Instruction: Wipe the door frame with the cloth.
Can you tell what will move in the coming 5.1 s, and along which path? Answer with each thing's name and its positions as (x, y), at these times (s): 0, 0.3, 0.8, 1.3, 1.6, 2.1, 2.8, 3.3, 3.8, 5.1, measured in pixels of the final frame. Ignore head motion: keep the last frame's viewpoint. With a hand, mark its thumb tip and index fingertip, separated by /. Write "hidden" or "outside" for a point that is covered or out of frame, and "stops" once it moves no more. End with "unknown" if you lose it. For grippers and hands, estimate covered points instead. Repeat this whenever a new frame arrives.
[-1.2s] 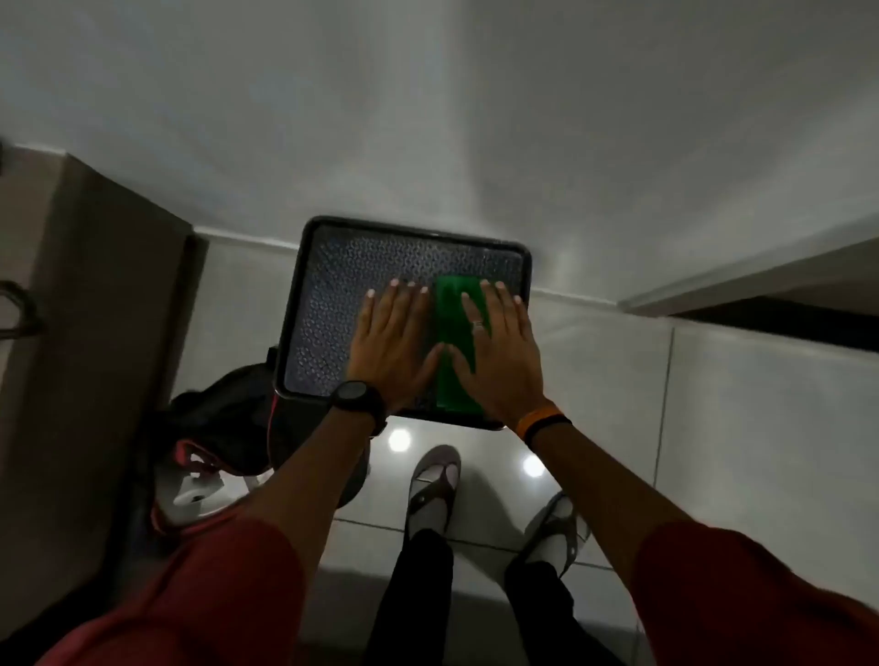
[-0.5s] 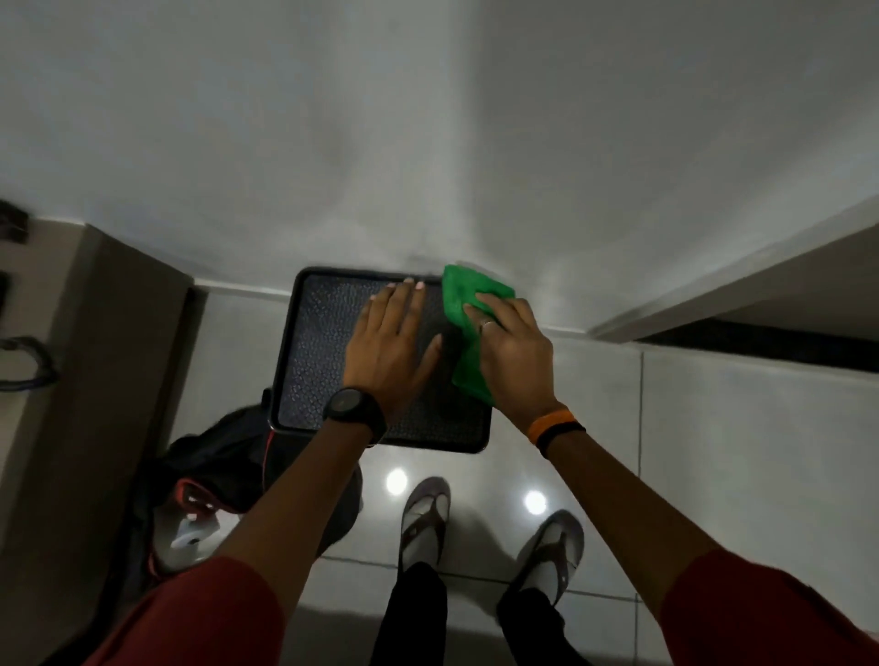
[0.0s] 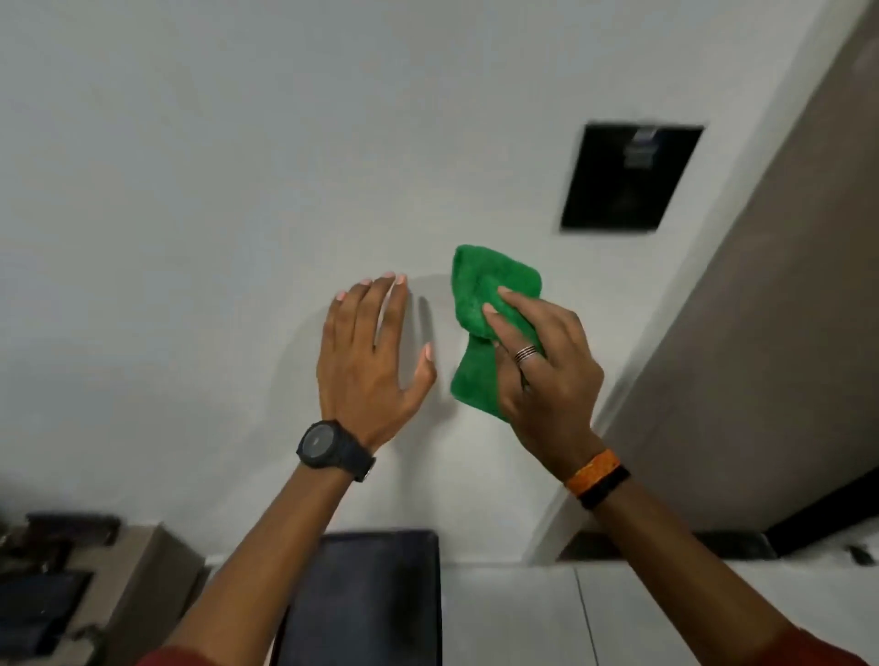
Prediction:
green cloth: (494, 330) outside hidden hidden hidden outside outside outside outside outside
left hand: (422, 338)/(394, 283) outside unknown
right hand: (513, 328)/(496, 306) outside unknown

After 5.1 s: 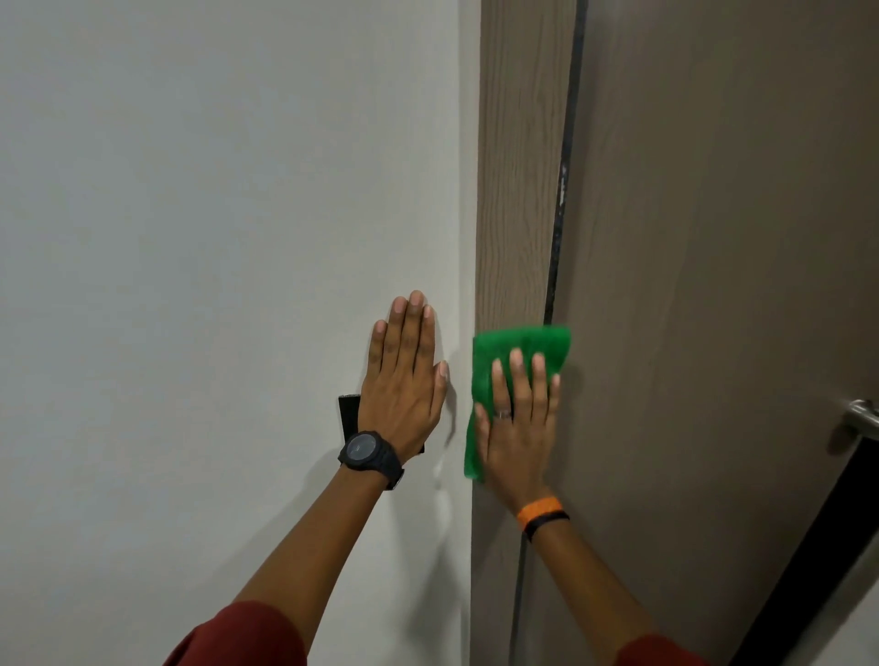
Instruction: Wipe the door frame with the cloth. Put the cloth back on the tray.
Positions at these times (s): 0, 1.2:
green cloth: (516, 400) outside
left hand: (436, 358)/(420, 303) outside
right hand: (482, 395)/(505, 353) outside

